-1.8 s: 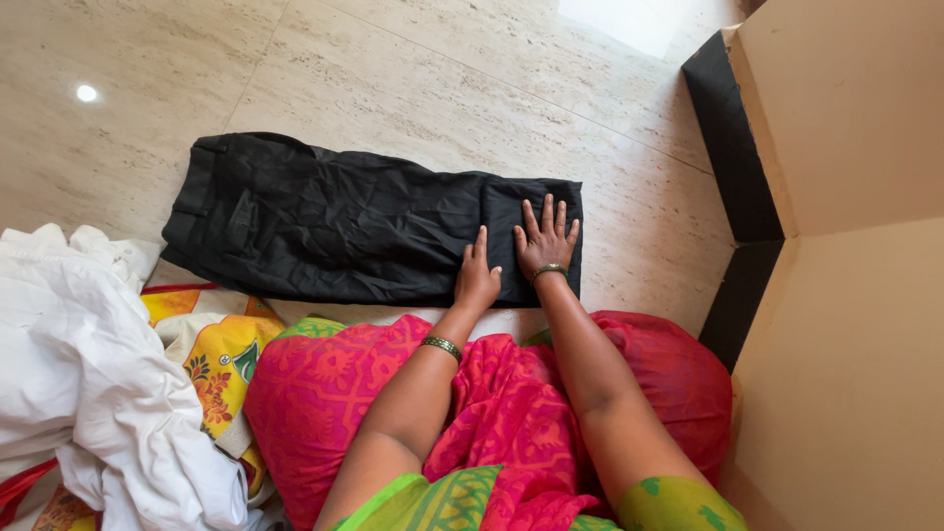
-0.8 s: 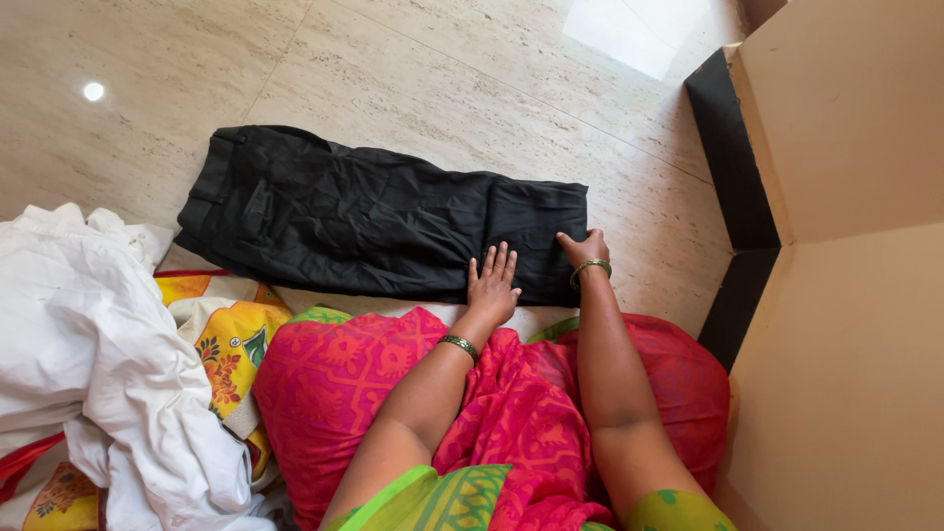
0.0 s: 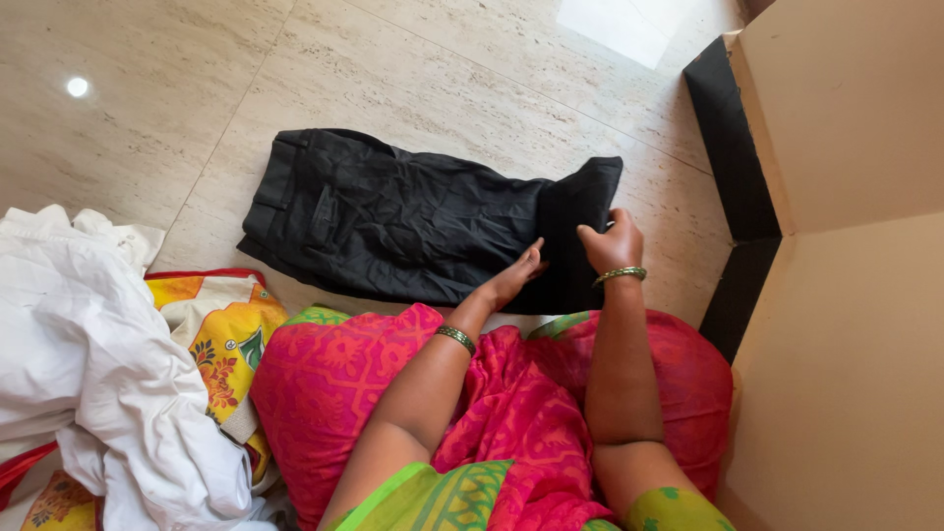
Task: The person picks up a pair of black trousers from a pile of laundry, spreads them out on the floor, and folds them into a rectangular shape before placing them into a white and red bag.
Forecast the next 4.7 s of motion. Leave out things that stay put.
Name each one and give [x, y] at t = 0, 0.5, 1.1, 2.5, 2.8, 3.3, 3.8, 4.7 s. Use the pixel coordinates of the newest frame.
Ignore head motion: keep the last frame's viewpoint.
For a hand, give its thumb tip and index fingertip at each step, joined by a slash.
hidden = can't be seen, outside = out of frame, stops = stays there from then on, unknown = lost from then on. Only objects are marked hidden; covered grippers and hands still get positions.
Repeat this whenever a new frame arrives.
black trousers: [425, 224] [399, 219] [392, 217] [462, 227] [453, 226] [456, 224] [457, 224] [515, 242]
left hand: [533, 247]/[540, 239] [479, 234]/[458, 221] [471, 235]/[451, 212] [484, 218]/[512, 232] [488, 237]/[477, 200] [468, 231]/[462, 203] [504, 252]/[489, 222] [531, 254]/[543, 244]
right hand: [582, 226]/[610, 214] [511, 213]/[521, 195] [476, 230]/[480, 202] [504, 237]/[515, 225] [494, 234]/[509, 207] [470, 235]/[480, 205] [492, 235]/[495, 211] [550, 239]/[592, 233]

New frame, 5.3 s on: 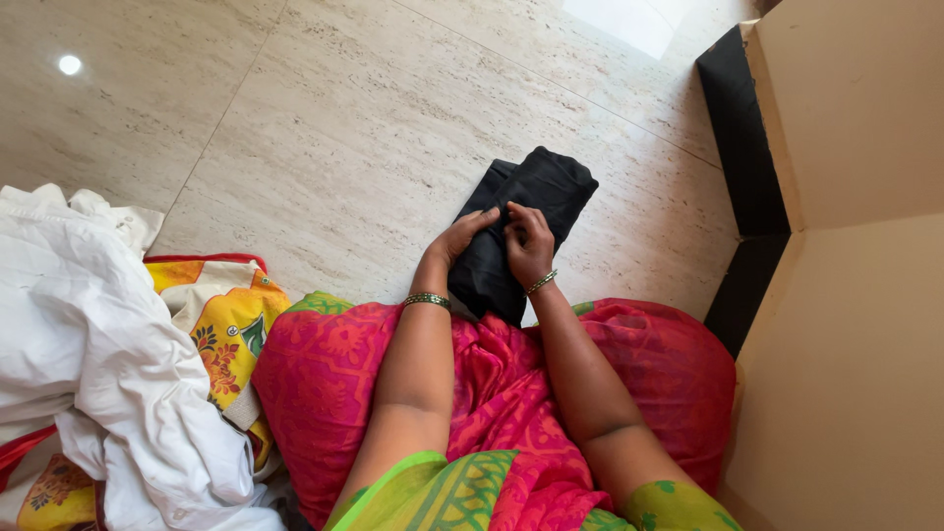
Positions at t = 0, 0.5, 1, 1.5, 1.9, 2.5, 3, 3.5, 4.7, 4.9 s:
black trousers: [519, 224] [513, 218] [497, 219] [498, 218] [497, 217] [489, 213] stops
white shirt: [97, 332] [97, 332] [97, 332] [97, 332] [97, 332] [97, 332] [97, 332] [82, 303] outside outside
left hand: [493, 214]/[504, 223] [470, 218]/[442, 194] [478, 224]/[448, 197] [485, 233]/[461, 209] [490, 229]/[464, 204] [453, 211]/[422, 185] [121, 351]/[8, 371] [168, 302]/[95, 324] [92, 499]/[41, 495] outside
right hand: [512, 228]/[510, 205] [470, 231]/[486, 191] [472, 223]/[477, 189] [473, 228]/[478, 189] [471, 228]/[483, 192] [471, 221]/[486, 187] [477, 222]/[485, 190] [487, 225]/[499, 194] [485, 214]/[496, 184] [483, 213]/[494, 183]

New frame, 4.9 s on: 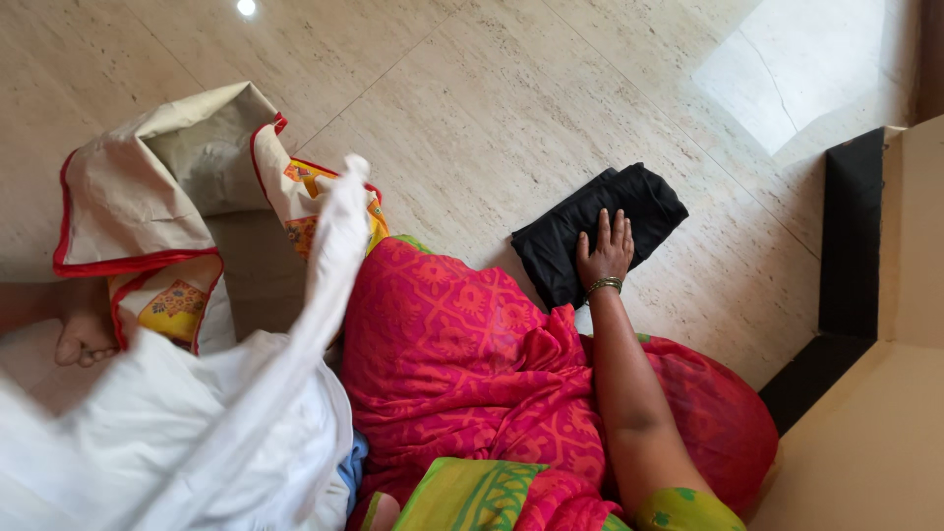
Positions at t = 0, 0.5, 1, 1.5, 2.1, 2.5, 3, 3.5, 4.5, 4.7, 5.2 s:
black trousers: [597, 232] [597, 232] [597, 232] [597, 232] [597, 232] [597, 232] [597, 232] [597, 232] [584, 235] [564, 241] [488, 249]
white shirt: [184, 428] [274, 405] [257, 386] stops
white and yellow bag with red trim: [214, 229] [214, 229] [214, 229] [214, 229] [297, 144] [362, 136] [269, 162] [278, 190] [295, 184] stops
left hand: [203, 400]/[160, 382] [268, 410]/[222, 370] [266, 418]/[254, 397] [269, 237]/[242, 231] [414, 189]/[408, 162] [406, 239]/[424, 217] [299, 304]/[303, 302] [362, 185]/[345, 181] [509, 280]/[491, 265] [521, 276]/[517, 269] [405, 304]/[434, 279]
right hand: [584, 234]/[605, 210] [584, 234]/[605, 210] [582, 234]/[602, 210] [581, 236]/[602, 212] [579, 238]/[600, 214] [578, 240]/[599, 216] [576, 238]/[597, 215] [636, 232]/[669, 234] [606, 243]/[615, 233] [593, 246]/[584, 236] [531, 301]/[512, 244]

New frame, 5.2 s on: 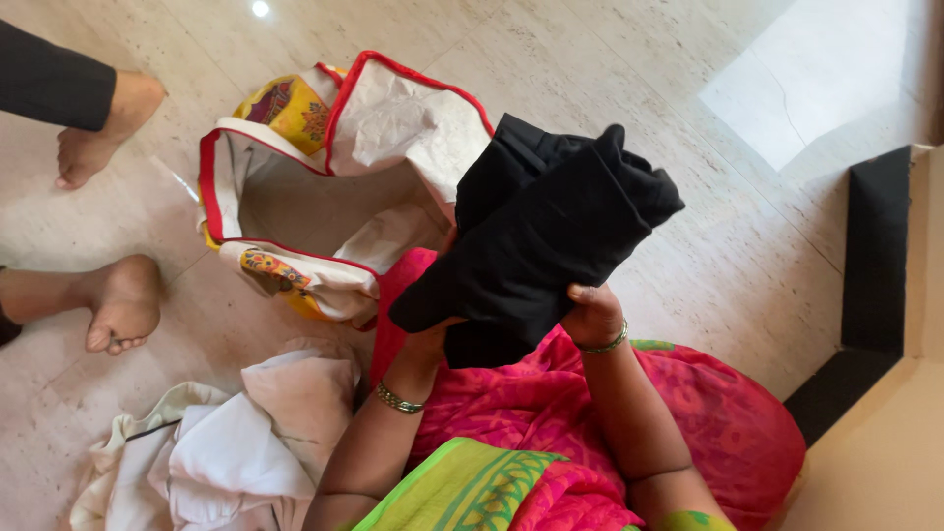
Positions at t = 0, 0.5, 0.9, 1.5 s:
black trousers: [534, 239] [319, 268] [292, 214] [323, 203]
left hand: [448, 294]/[475, 270] [272, 289]/[269, 253] [273, 239]/[265, 225] [303, 235]/[286, 218]
right hand: [575, 289]/[555, 235] [422, 249]/[408, 216] [358, 176]/[365, 145] [342, 192]/[333, 167]

